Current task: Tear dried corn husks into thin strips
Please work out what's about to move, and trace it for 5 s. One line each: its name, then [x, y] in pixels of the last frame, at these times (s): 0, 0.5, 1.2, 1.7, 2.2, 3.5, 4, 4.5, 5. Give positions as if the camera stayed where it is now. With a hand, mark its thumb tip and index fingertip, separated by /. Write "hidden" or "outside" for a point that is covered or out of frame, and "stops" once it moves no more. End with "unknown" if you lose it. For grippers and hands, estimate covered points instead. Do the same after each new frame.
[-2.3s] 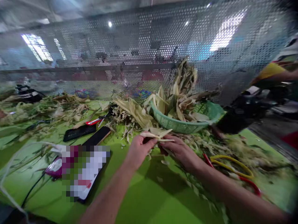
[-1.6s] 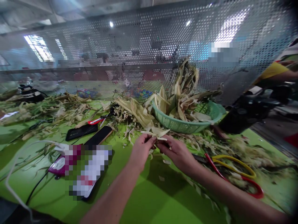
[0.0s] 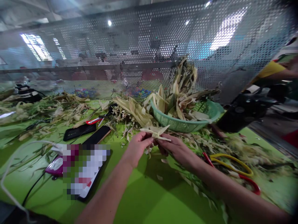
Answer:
pale dried corn husk piece: [156, 134] [157, 133] [155, 133] [156, 132] [159, 134] [167, 136] [169, 136] [154, 132] [153, 134]
left hand: [156, 138]/[158, 135] [159, 139]/[158, 134] [154, 134]/[154, 139] [160, 140]/[156, 135] [160, 145]/[162, 139] [168, 145]/[165, 145] [168, 147]/[165, 136] [159, 137]/[154, 138] [155, 135]/[154, 135]
right hand: [158, 139]/[158, 146] [158, 138]/[160, 147] [155, 144]/[157, 151] [163, 134]/[164, 135] [164, 134]/[164, 134] [171, 127]/[173, 129] [170, 131]/[172, 131] [158, 141]/[159, 138] [156, 141]/[158, 144]

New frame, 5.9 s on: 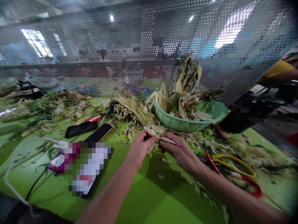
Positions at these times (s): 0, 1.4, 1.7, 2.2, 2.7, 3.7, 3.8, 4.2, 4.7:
left hand: [160, 136]/[159, 134] [156, 134]/[157, 134] [155, 134]/[155, 134] [160, 137]/[156, 137] [158, 136]/[155, 137] [155, 137]/[156, 137] [156, 137]/[156, 139] [160, 139]/[158, 140] [163, 142]/[164, 141]
right hand: [159, 142]/[160, 144] [158, 141]/[158, 142] [159, 139]/[158, 138] [162, 138]/[158, 139] [160, 138]/[158, 139] [164, 135]/[164, 131] [163, 137]/[162, 136] [162, 138]/[161, 138] [163, 136]/[163, 133]

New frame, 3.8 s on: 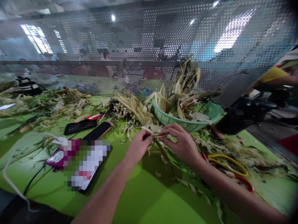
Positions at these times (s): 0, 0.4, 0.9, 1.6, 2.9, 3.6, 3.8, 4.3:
pale dried corn husk piece: [154, 133] [156, 134] [159, 134] [162, 133] [166, 132] [156, 131] [155, 134] [155, 130]
left hand: [154, 135]/[155, 137] [158, 137]/[157, 138] [161, 141]/[163, 140] [163, 139]/[159, 138] [170, 143]/[170, 140] [156, 133]/[155, 135] [157, 135]/[156, 136] [159, 134]/[155, 134]
right hand: [161, 135]/[160, 134] [161, 137]/[159, 137] [162, 135]/[161, 131] [166, 130]/[169, 133] [167, 133]/[169, 134] [158, 140]/[155, 137] [158, 142]/[157, 141] [159, 140]/[156, 140]

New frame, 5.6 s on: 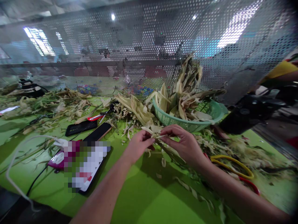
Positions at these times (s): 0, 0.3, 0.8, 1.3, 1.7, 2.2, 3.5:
left hand: [158, 138]/[155, 138] [161, 141]/[160, 139] [160, 146]/[163, 145] [159, 137]/[156, 140] [155, 134]/[152, 136] [154, 134]/[152, 136] [159, 140]/[160, 141]
right hand: [162, 136]/[162, 135] [162, 136]/[161, 135] [160, 136]/[161, 133] [160, 136]/[159, 137] [157, 140]/[158, 141] [157, 142]/[156, 141] [160, 138]/[161, 137]

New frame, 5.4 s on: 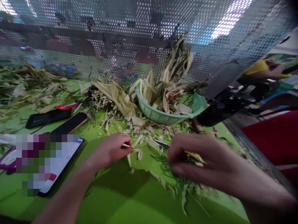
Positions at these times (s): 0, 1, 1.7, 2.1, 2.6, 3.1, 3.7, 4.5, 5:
pale dried corn husk piece: [132, 148] [160, 128] [112, 112] [118, 112] hidden hidden hidden hidden hidden
wide dried corn husk piece: hidden hidden hidden hidden [136, 125] [143, 125] [126, 112] [144, 116] [142, 124]
left hand: [135, 149]/[131, 150] [151, 135]/[152, 130] [115, 111]/[113, 113] [120, 117]/[120, 113] [121, 117]/[121, 104] [140, 127]/[140, 127] [128, 115]/[126, 110] [133, 119]/[129, 119] [139, 126]/[144, 114]
right hand: [168, 159]/[170, 158] [160, 128]/[162, 132] [165, 145]/[168, 150] [161, 129]/[157, 125] [139, 126]/[136, 121] [148, 123]/[147, 117] [148, 123]/[147, 119] [150, 123]/[152, 123] [148, 127]/[148, 123]

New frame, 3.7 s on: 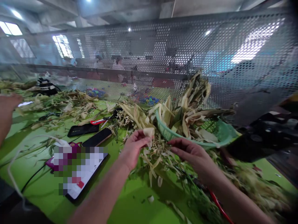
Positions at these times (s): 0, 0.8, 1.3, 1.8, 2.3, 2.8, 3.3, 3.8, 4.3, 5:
wide dried corn husk piece: [149, 134] [166, 140] [164, 148] [165, 148] [175, 162] [176, 162] [175, 163] [175, 162] [172, 172] [170, 171]
left hand: [151, 137]/[149, 132] [155, 142]/[151, 141] [162, 150]/[167, 138] [168, 151]/[167, 153] [169, 153]/[173, 157] [171, 154]/[173, 156] [166, 156]/[169, 162] [167, 153]/[169, 158] [166, 153]/[168, 157] [163, 151]/[165, 156]
right hand: [170, 147]/[168, 144] [172, 147]/[174, 147] [171, 151]/[171, 147] [172, 149]/[170, 143] [172, 153]/[169, 153] [171, 154]/[168, 153] [169, 152]/[168, 149] [169, 152]/[168, 151] [171, 155]/[166, 153] [170, 159]/[163, 153]

